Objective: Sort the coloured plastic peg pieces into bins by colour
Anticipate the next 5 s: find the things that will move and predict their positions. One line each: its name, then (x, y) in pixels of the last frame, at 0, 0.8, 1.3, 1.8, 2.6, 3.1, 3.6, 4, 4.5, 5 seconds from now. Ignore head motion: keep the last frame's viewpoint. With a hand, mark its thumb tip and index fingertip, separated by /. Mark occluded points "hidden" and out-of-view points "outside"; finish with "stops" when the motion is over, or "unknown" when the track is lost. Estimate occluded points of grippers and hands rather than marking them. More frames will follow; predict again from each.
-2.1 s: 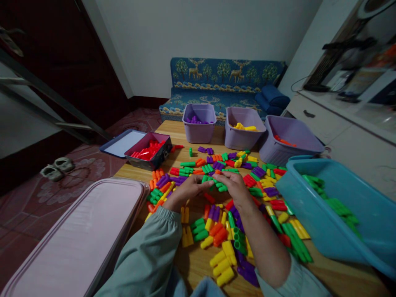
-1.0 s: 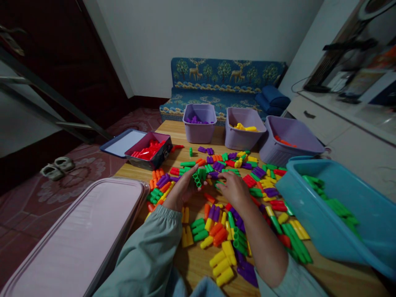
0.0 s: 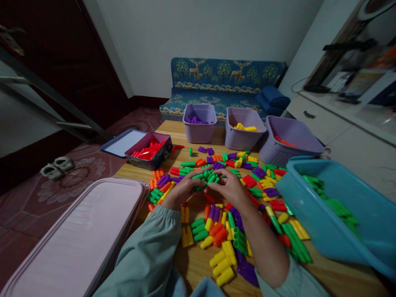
bunch of green peg pieces: (208, 176) (211, 176) (212, 176) (213, 177) (292, 159) hidden hidden hidden hidden hidden
left hand: (206, 186)/(213, 168) (213, 176)/(213, 163) (212, 173)/(214, 164) (210, 170)/(212, 166) (201, 166)/(201, 164) (192, 172)/(193, 163) (193, 178)/(197, 170) (195, 175)/(201, 171) (201, 168)/(201, 171) (197, 164)/(197, 169)
right hand: (209, 184)/(211, 174) (207, 182)/(207, 173) (203, 182)/(204, 177) (205, 179)/(206, 172) (300, 155)/(293, 154) unknown

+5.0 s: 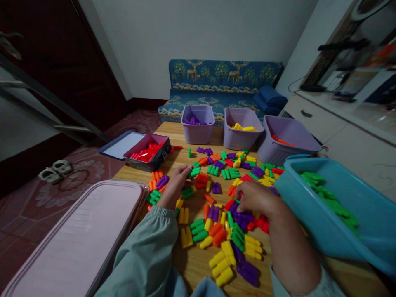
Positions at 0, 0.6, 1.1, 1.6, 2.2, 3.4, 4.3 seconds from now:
bunch of purple peg pieces: (216, 188) (213, 187) (212, 174) (222, 180) (219, 181) (209, 177) (198, 182)
left hand: (195, 165)/(195, 169) (196, 165)/(199, 172) (207, 178)/(204, 173) (190, 170)/(192, 165) (163, 185)/(167, 178) (211, 181)/(205, 172) (202, 191)/(202, 179)
right hand: (242, 210)/(237, 200) (214, 192)/(209, 185) (211, 177)/(208, 172) (212, 180)/(213, 182) (212, 184)/(211, 183) (207, 184)/(206, 172) (218, 175)/(219, 171)

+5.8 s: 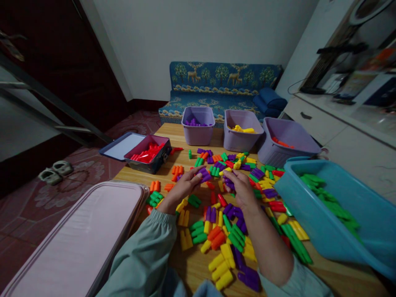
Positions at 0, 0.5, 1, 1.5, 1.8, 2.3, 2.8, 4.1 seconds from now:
left hand: (207, 174)/(207, 168) (206, 179)/(207, 167) (191, 161)/(204, 162) (198, 165)/(209, 169) (200, 167)/(209, 170) (208, 174)/(212, 171) (209, 177)/(207, 171) (215, 180)/(213, 169)
right hand: (222, 171)/(223, 174) (211, 178)/(210, 175) (211, 176)/(211, 179) (219, 168)/(218, 168) (222, 169)/(222, 165) (216, 173)/(217, 163) (207, 184)/(207, 172) (210, 184)/(207, 178)

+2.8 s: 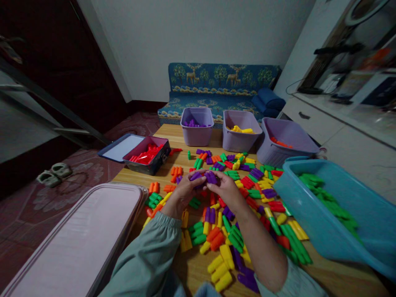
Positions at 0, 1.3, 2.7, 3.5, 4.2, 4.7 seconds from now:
right hand: (206, 185)/(206, 173) (209, 185)/(206, 179) (212, 181)/(212, 178) (210, 183)/(210, 181) (230, 179)/(227, 172) (224, 182)/(222, 175)

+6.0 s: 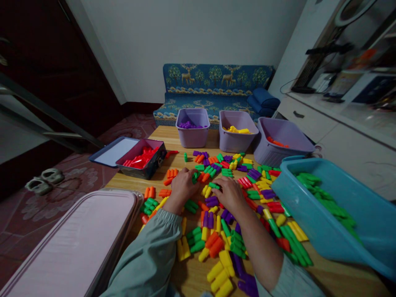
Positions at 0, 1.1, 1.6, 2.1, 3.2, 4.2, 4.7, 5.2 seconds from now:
bunch of green peg pieces: (215, 186) (210, 173) (209, 177) (209, 180) (316, 174) hidden hidden hidden
left hand: (197, 182)/(197, 172) (205, 170)/(208, 169) (210, 173)/(212, 174) (211, 174)/(212, 171) (200, 169)/(198, 164) (203, 178)/(207, 170) (207, 177)/(210, 177) (212, 175)/(213, 176)
right hand: (213, 189)/(212, 184) (213, 178)/(213, 170) (208, 181)/(209, 173) (207, 183)/(211, 179) (325, 171)/(329, 167) (234, 193)/(224, 187) (222, 183)/(220, 182) (214, 176)/(214, 172)

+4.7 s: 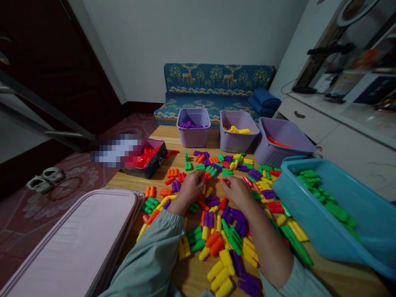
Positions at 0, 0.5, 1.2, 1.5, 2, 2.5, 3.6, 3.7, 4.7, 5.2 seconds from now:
small cluster of orange peg pieces: (207, 177) (211, 178) (213, 178) (214, 177) (213, 177) (214, 176) (278, 132) (286, 131) hidden hidden
green triple peg piece: (212, 171) (212, 171) (212, 171) (212, 171) (212, 171) (212, 171) (212, 171) (212, 171) (212, 172) (207, 180)
green triple peg piece: (227, 172) (227, 172) (227, 172) (227, 172) (227, 172) (227, 172) (227, 172) (227, 172) (224, 174) (215, 186)
right hand: (223, 182)/(220, 182) (215, 175)/(215, 172) (210, 185)/(213, 167) (209, 184)/(210, 171) (213, 181)/(216, 171) (211, 179)/(215, 170) (279, 134)/(281, 130) (284, 134)/(288, 128) (223, 178)/(221, 168) (210, 192)/(212, 180)

